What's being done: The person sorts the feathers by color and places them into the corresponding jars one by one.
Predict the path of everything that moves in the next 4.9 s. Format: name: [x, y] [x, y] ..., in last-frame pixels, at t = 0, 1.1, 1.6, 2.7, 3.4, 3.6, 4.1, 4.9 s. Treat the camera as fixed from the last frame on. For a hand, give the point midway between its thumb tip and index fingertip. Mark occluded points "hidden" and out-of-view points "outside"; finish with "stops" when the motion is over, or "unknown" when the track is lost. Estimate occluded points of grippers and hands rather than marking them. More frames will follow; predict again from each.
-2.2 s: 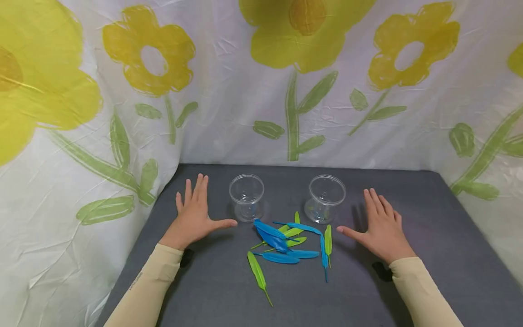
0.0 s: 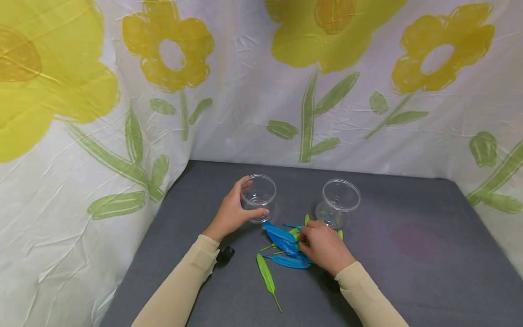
blue feather: [281, 233] [283, 189] [269, 187] [263, 204] stops
right hand: [297, 243] [301, 197] [284, 190] [271, 191] [295, 242] [293, 250] [294, 253] [301, 246]

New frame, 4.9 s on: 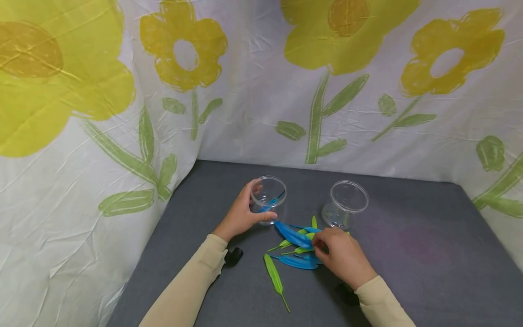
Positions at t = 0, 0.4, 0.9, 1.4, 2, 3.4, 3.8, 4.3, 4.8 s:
broad blue feather: [294, 236] [305, 225] [317, 213] [295, 192] [272, 190] [263, 207] stops
blue feather: [311, 230] [311, 230] [311, 230] [311, 230] [311, 230] hidden [293, 226] [294, 225] [297, 211]
right hand: [309, 247] [318, 239] [335, 222] [313, 199] [285, 193] [294, 222] [296, 227] [296, 227] [292, 213]

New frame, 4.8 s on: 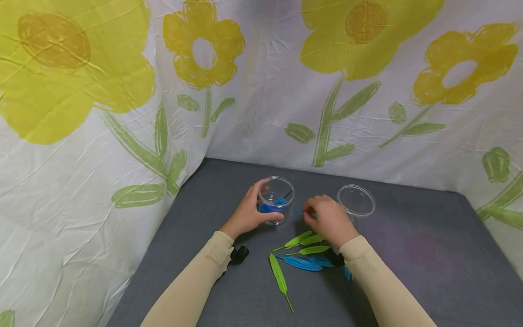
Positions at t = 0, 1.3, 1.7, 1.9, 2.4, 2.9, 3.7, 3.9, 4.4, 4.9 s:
blue feather: [308, 213] [283, 171] [268, 166] [263, 166] [267, 179] [271, 190] [272, 191] [271, 191] [274, 196] [278, 202]
right hand: [299, 215] [279, 175] [263, 170] [258, 170] [254, 175] [261, 178] [266, 182] [262, 181] [252, 176] [252, 177]

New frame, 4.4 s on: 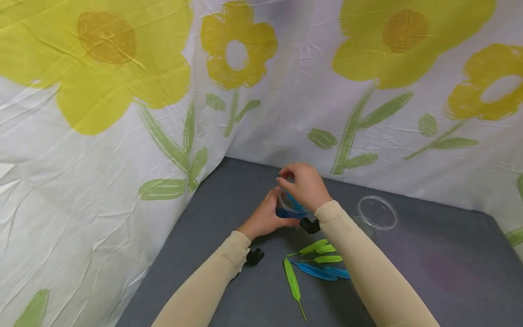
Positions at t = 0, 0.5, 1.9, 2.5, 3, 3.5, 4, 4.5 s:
blue feather: [317, 272] [317, 272] [317, 272] [317, 272] [317, 272] [317, 272] [305, 263] [296, 256]
right hand: [273, 179] [273, 180] [278, 181] [297, 192] [324, 232] [297, 257] [286, 258] [286, 257]

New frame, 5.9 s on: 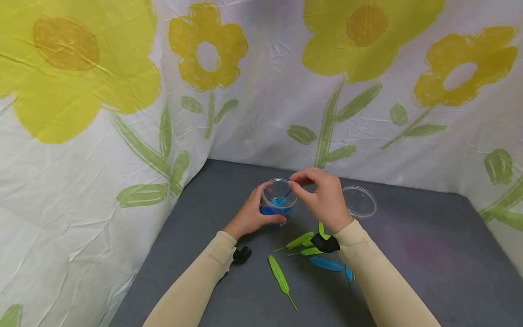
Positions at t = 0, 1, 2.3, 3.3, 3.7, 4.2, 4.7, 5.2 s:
blue feather: [326, 263] [326, 263] [326, 263] hidden hidden hidden hidden [289, 191]
right hand: [285, 183] [261, 172] [289, 199] [301, 258] [302, 261] [300, 252] [294, 208] [278, 176]

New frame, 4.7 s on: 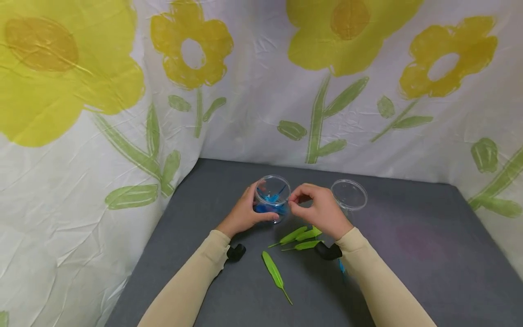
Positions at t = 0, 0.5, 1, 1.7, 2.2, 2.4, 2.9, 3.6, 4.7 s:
blue feather: hidden [280, 186] [275, 190] [273, 196] hidden hidden hidden hidden hidden
blue feather: [342, 266] [342, 266] [342, 266] [342, 266] [342, 266] [342, 266] [342, 259] [341, 253] [325, 246]
right hand: [285, 204] [268, 172] [263, 176] [267, 180] [276, 196] [289, 213] [324, 255] [336, 277] [340, 260]

